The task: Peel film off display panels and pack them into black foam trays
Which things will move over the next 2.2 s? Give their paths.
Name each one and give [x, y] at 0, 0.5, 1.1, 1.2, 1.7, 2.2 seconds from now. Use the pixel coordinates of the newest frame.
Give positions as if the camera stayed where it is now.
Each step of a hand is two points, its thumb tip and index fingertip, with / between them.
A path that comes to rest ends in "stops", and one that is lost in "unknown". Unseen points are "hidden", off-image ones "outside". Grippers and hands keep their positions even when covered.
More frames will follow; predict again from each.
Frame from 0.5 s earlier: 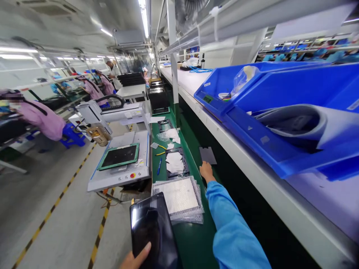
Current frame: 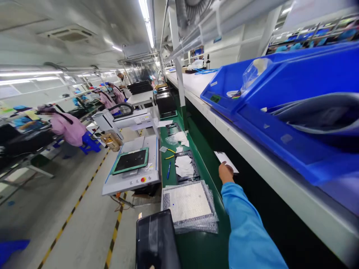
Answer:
right hand: [224, 168]/[225, 163] outside unknown

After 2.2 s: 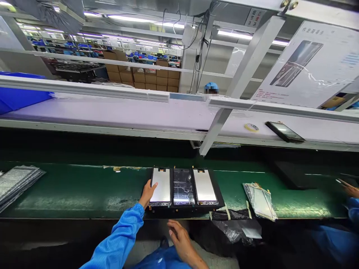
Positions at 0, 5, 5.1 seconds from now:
clear touch glass panel: hidden [256, 268] outside
clear protective film: hidden [256, 268] outside
left hand: [159, 182]/[157, 180] [259, 260]/[249, 247] unknown
right hand: [169, 230]/[166, 225] outside outside

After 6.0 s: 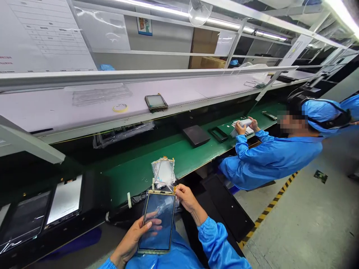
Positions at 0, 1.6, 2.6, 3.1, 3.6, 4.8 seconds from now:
clear touch glass panel: [158, 222] [107, 229] [103, 206] [102, 211] [105, 222] [92, 208]
clear protective film: hidden hidden hidden [108, 210] [114, 194] [133, 198]
beige tape strip: [153, 252] [116, 237] hidden hidden [114, 241] [106, 224]
left hand: [152, 221]/[156, 214] [102, 228]/[109, 220] [109, 212]/[109, 200] [107, 218]/[110, 202] [93, 222]/[102, 207] [83, 209]/[92, 194]

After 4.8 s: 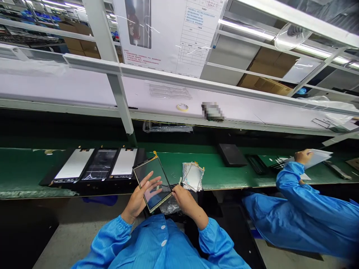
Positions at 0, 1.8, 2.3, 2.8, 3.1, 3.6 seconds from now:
clear touch glass panel: [153, 183] [127, 200] [133, 199] [138, 189] [141, 191] [133, 188]
clear protective film: [176, 191] [170, 201] hidden hidden hidden hidden
beige tape strip: [160, 203] [133, 219] [139, 219] [145, 207] [146, 210] [147, 216]
left hand: [148, 181]/[153, 172] [111, 192]/[123, 185] [118, 193]/[127, 188] [132, 184]/[134, 177] [137, 187]/[137, 179] [130, 187]/[129, 179]
right hand: [174, 193]/[172, 194] [176, 201]/[175, 202] [168, 198]/[166, 198] [157, 200]/[156, 200] [159, 202]/[158, 203] [163, 204]/[163, 210]

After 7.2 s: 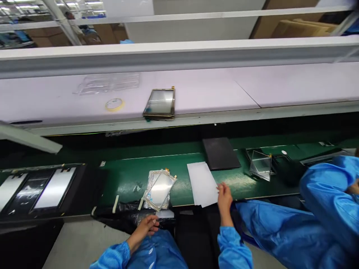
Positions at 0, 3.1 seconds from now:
left hand: [157, 219]/[158, 218] outside
right hand: [222, 185]/[221, 183] outside

